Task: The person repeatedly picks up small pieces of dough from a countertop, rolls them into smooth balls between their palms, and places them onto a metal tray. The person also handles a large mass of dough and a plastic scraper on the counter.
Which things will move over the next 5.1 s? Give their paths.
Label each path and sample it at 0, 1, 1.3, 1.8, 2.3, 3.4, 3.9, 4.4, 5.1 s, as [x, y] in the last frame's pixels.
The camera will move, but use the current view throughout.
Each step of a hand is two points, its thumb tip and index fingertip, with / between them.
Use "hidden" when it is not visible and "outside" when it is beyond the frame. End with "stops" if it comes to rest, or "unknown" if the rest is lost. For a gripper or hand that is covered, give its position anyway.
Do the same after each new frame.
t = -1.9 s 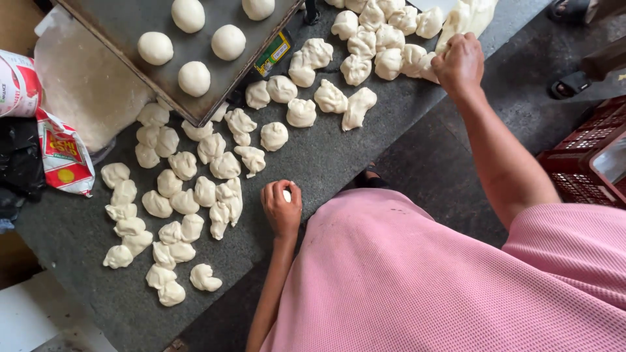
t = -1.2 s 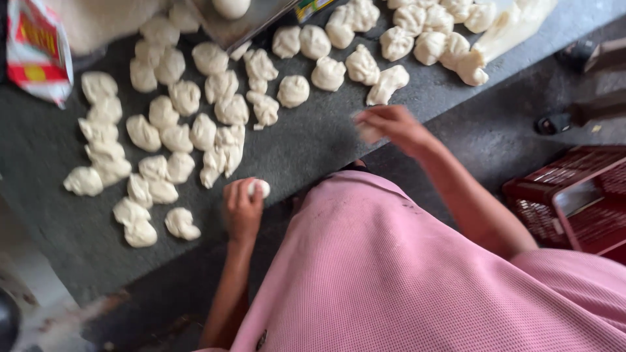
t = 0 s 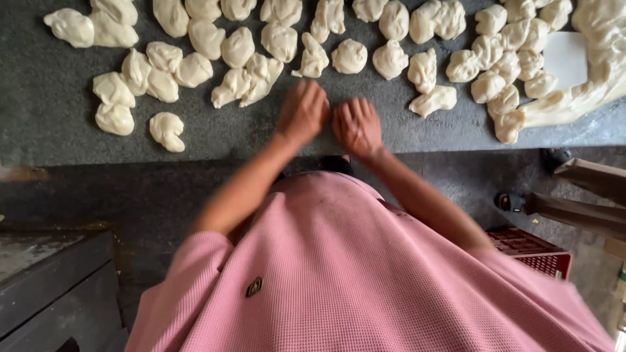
small smooth dough ball: hidden hidden hidden [303, 112] [310, 107] [315, 112] [281, 102] [285, 115] [291, 132]
small smooth dough ball: hidden hidden hidden [402, 119] [431, 121] [431, 121] hidden hidden hidden
left hand: [316, 106]/[312, 106] [307, 105]/[299, 106] [314, 97]/[309, 95] [319, 96]/[315, 98] [324, 111]/[314, 98] [310, 84]/[319, 96] [299, 112]/[290, 98] [305, 128]/[294, 116] [309, 126]/[295, 109]
right hand: [345, 120]/[348, 117] [369, 129]/[377, 120] [395, 94]/[400, 93] [372, 111]/[382, 106] [542, 111]/[538, 105] [365, 137]/[384, 73] [365, 120]/[371, 97] [372, 127]/[374, 110] [376, 140]/[381, 132]

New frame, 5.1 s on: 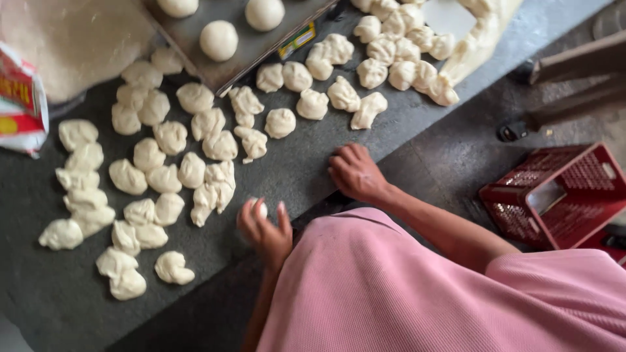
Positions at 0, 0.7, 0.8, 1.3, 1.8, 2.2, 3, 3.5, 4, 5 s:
small smooth dough ball: [261, 210] [230, 186] [238, 196] [241, 185] [245, 175] [250, 185] [286, 181] [284, 177] [234, 219] hidden
small smooth dough ball: hidden [300, 139] [308, 151] hidden hidden hidden [327, 142] [313, 162] [353, 128] hidden
left hand: [272, 196]/[252, 191] [243, 174]/[239, 179] [238, 180]/[235, 185] [257, 176]/[253, 178] [255, 168]/[252, 173] [258, 174]/[255, 178] [298, 182]/[277, 161] [293, 175]/[283, 164] [246, 201]/[240, 196] [253, 190]/[248, 190]
right hand: [334, 169]/[333, 161] [287, 145]/[289, 139] [290, 153]/[290, 151] [288, 162]/[290, 159] [291, 156]/[295, 155] [295, 158]/[299, 158] [321, 144]/[316, 135] [296, 168]/[292, 162] [339, 142]/[342, 132] [283, 172]/[284, 165]

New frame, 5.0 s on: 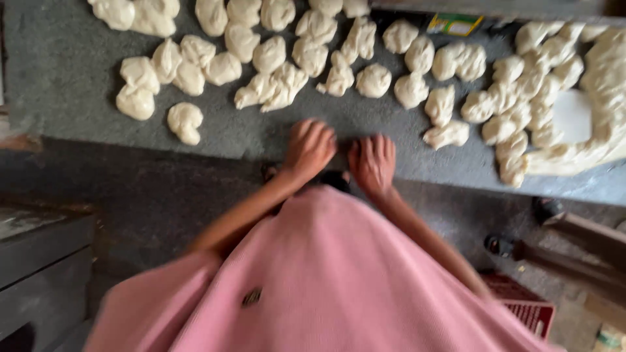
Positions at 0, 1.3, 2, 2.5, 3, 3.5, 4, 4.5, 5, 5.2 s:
small smooth dough ball: hidden [350, 102] outside outside outside outside outside outside hidden hidden
small smooth dough ball: hidden [372, 114] outside outside outside outside outside outside hidden hidden
left hand: [329, 125]/[326, 120] [350, 107]/[361, 83] outside outside outside outside outside outside [363, 64]/[358, 25] [359, 69]/[359, 35]
right hand: [363, 132]/[370, 126] [368, 128]/[365, 112] outside outside [466, 117]/[493, 101] [471, 116]/[492, 106] [471, 116]/[494, 105] [459, 117]/[480, 106] stops

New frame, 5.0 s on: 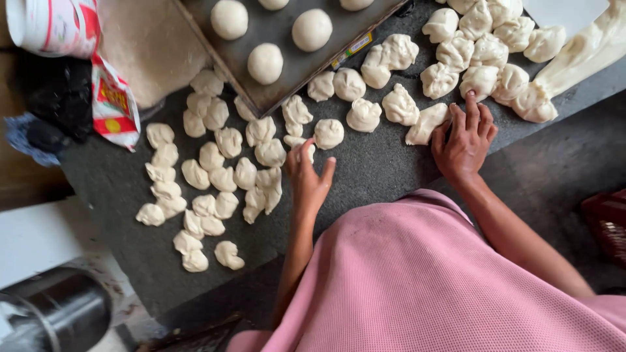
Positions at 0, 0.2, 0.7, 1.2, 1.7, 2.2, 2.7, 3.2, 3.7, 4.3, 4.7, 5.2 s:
oblong dough piece: [426, 123] [426, 123] [438, 122] [419, 102] stops
small torn dough piece: hidden hidden hidden [352, 199] [351, 171] [360, 183] [306, 201] [293, 204] [321, 197] [356, 187] [344, 173] [348, 175]
round lumpy dough piece: [329, 133] [329, 133] [329, 133] [329, 133] [329, 133] [343, 136] [489, 127] [448, 138] [465, 130] stops
long twisted dough piece: [534, 104] [534, 104] [534, 104] [534, 104] [534, 104] [534, 104] [534, 104] [534, 104] [534, 104] [580, 76] [572, 89] [402, 189]
left hand: [320, 159]/[295, 139] [321, 163]/[303, 140] [327, 187]/[323, 170] [350, 205]/[341, 188] [348, 180]/[332, 166] [349, 184]/[340, 168] [318, 200]/[308, 190] [305, 186]/[297, 185] [350, 162]/[344, 163] [364, 176]/[357, 165] [359, 176]/[351, 166] [362, 174]/[351, 164]
right hand: [442, 125]/[453, 106] [440, 126]/[451, 106] [439, 120]/[458, 97] [367, 201]/[357, 189] [362, 148]/[362, 144] [326, 144]/[321, 133] [490, 120]/[489, 121] [431, 142]/[437, 134] [540, 103]/[573, 81] [564, 88]/[585, 56] [553, 95]/[557, 74] [415, 205]/[400, 191]

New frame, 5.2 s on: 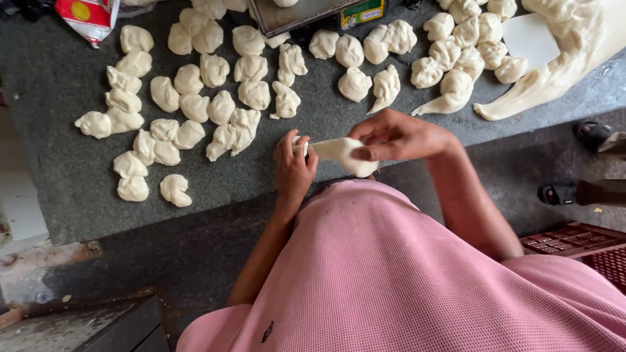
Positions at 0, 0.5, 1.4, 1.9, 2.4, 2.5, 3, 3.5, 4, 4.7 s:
small torn dough piece: [301, 147] [302, 143] [305, 143] [312, 133] [309, 139] [311, 141] [310, 142] [310, 142] [310, 144] [303, 148]
long twisted dough piece: [347, 154] [347, 83] [325, 96] stops
left hand: [314, 149]/[306, 137] [311, 146]/[306, 137] [312, 143]/[307, 135] [316, 137]/[313, 128] [317, 138]/[314, 129] [318, 139]/[315, 131] [320, 143]/[316, 133] [318, 142]/[314, 132] [317, 142]/[313, 132] [317, 134]/[312, 128]
right hand: [356, 161]/[345, 154] [409, 33]/[340, 51] [403, 104]/[403, 110] [479, 107]/[492, 84] [486, 124]/[491, 102] [487, 121]/[501, 100] [491, 111]/[505, 94] [493, 114]/[514, 105] [487, 120]/[488, 115] [427, 130]/[423, 124]

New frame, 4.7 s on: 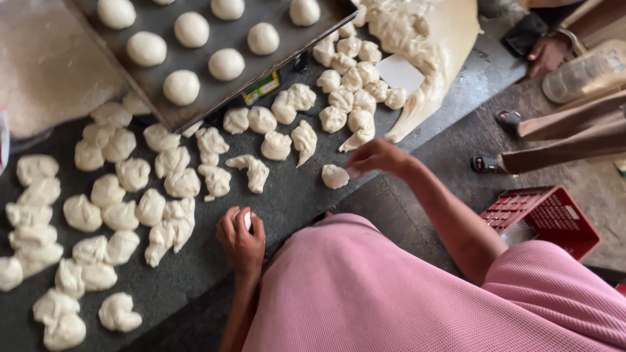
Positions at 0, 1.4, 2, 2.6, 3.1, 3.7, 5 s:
small torn dough piece: [246, 221] [253, 227] [189, 256] [199, 245] [202, 236] [200, 242] [202, 243]
round lumpy dough piece: [335, 176] [335, 176] [335, 176] [318, 160] [325, 157] [325, 166] [323, 165]
left hand: [255, 204]/[250, 200] [249, 214]/[250, 211] [201, 242]/[195, 240] [193, 235]/[190, 235] [197, 230]/[193, 227] [201, 233]/[197, 230] [201, 234]/[198, 233]
right hand: [353, 168]/[349, 164] [263, 247]/[240, 233] [283, 167]/[286, 159] [310, 157]/[313, 154] [322, 155]/[322, 151] [323, 163]/[321, 158] [320, 161]/[320, 157]

